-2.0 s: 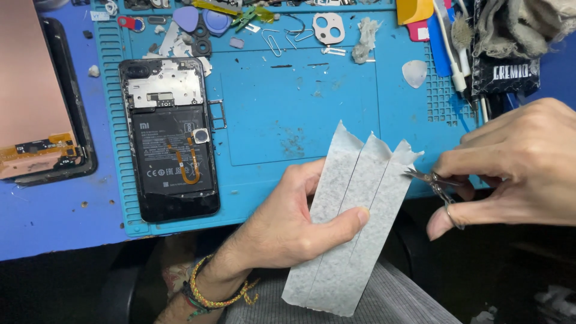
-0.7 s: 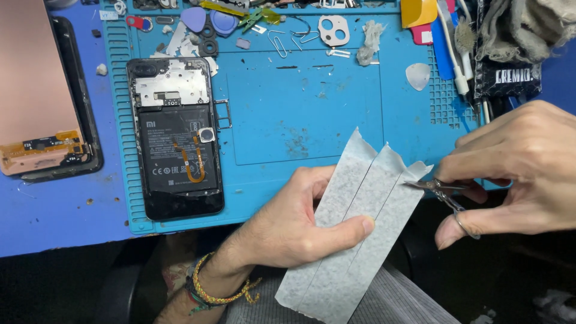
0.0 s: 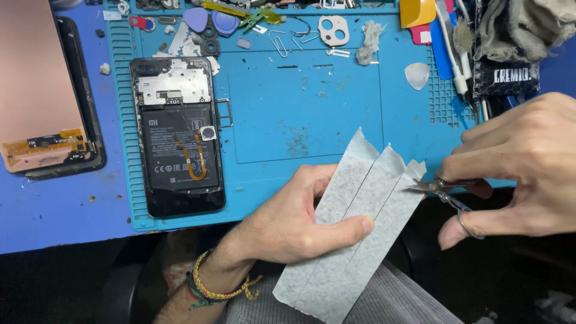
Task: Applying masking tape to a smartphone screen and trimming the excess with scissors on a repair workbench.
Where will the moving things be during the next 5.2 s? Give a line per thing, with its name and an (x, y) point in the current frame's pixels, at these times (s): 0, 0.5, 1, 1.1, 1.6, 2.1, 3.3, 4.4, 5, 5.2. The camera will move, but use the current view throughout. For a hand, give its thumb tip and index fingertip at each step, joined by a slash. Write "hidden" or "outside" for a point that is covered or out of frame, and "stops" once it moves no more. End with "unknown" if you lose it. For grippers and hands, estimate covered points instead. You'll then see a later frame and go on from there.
phone screen covered in masking tape: (347, 234) (351, 233) (353, 233) (350, 231) (357, 233) (356, 233) (372, 199) (354, 238) stops
small metal scissors: (443, 191) (445, 193) (453, 195) (455, 185) (453, 198) (443, 196) (424, 184) (441, 181) (430, 186) (434, 186)
left hand: (370, 222)/(365, 216) (371, 223)/(355, 219) (372, 224)/(355, 217) (370, 223)/(357, 215) (374, 226)/(357, 224) (375, 226)/(354, 224) (381, 221)/(398, 171) (380, 225)/(377, 206) (382, 225)/(382, 211) (380, 227)/(376, 216)
right hand: (435, 244)/(456, 199) (438, 243)/(458, 198) (449, 246)/(456, 194) (452, 242)/(455, 185) (451, 262)/(446, 212) (436, 249)/(461, 191) (415, 220)/(434, 179) (442, 227)/(431, 176) (429, 238)/(419, 176) (436, 235)/(416, 181)

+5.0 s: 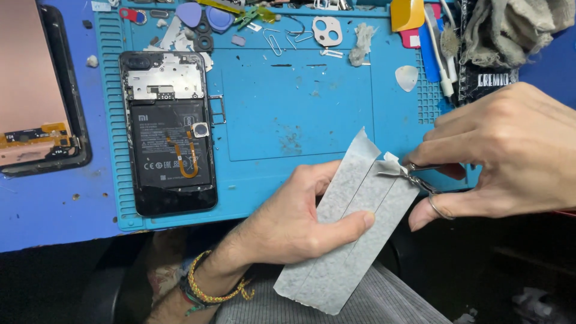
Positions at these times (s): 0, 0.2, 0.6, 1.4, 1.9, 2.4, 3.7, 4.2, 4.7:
small metal scissors: (417, 179) (420, 179) (417, 177) (430, 180) (431, 179) (413, 179) (411, 178) (408, 181) (410, 173)
left hand: (371, 216)/(371, 203) (369, 217)/(365, 207) (369, 216)/(366, 206) (370, 223)/(367, 214) (371, 218)/(365, 209) (374, 222)/(373, 213) (372, 218)/(365, 215) (372, 222)/(363, 218) (371, 221)/(359, 218)
right hand: (416, 229)/(406, 170) (422, 227)/(404, 174) (419, 227)/(405, 175) (436, 238)/(417, 185) (431, 236)/(452, 187) (414, 230)/(418, 177) (408, 231)/(417, 174) (405, 231)/(419, 172) (417, 221)/(400, 173)

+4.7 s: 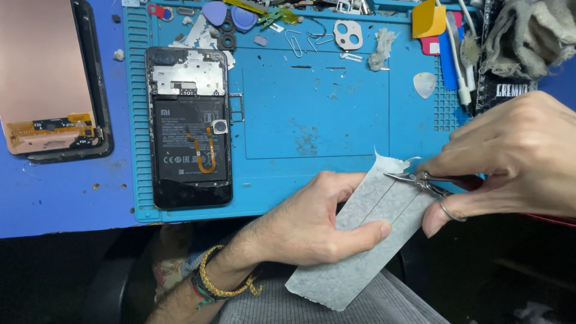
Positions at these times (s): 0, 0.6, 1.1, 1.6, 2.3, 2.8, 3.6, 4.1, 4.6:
phone screen covered in masking tape: (360, 237) (362, 240) (362, 240) (358, 243) (357, 244) (356, 247) (349, 257) stops
small metal scissors: (426, 182) (430, 186) (436, 194) (421, 191) (421, 192) (427, 187) (426, 196) (435, 196) (438, 203)
scrap of masking tape: hidden hidden hidden hidden hidden hidden (405, 173) (405, 180) (384, 182)
left hand: (386, 228)/(373, 225) (387, 228)/(382, 225) (387, 232)/(377, 228) (387, 234)/(372, 230) (388, 234)/(370, 231) (386, 238)/(369, 233) (386, 251)/(375, 243) (387, 255)/(378, 244) (385, 257)/(371, 245)
right hand: (431, 230)/(416, 182) (430, 239)/(413, 182) (429, 239)/(427, 183) (417, 239)/(424, 181) (420, 245)/(413, 190) (431, 238)/(422, 187) (434, 250)/(441, 202) (443, 243)/(424, 194) (448, 264)/(414, 209)

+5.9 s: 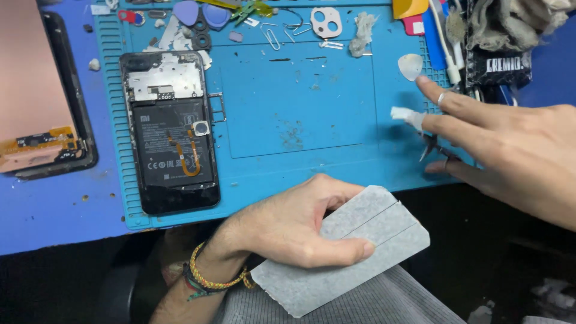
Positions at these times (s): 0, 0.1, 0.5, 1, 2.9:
phone screen covered in masking tape: (341, 251) (342, 249) (351, 257) (367, 242) (342, 249)
small metal scissors: (433, 144) (426, 148) (444, 121) (463, 134) (477, 174)
scrap of masking tape: (407, 116) (397, 125) (418, 114) (418, 114) hidden
left hand: (370, 248)/(367, 241) (372, 246)/(374, 239) (381, 249)/(378, 240) (385, 256)/(387, 227) (389, 211)/(402, 170)
right hand: (433, 167)/(420, 120) (443, 172)/(416, 125) (409, 130)/(439, 123) (428, 139)/(445, 157) unknown

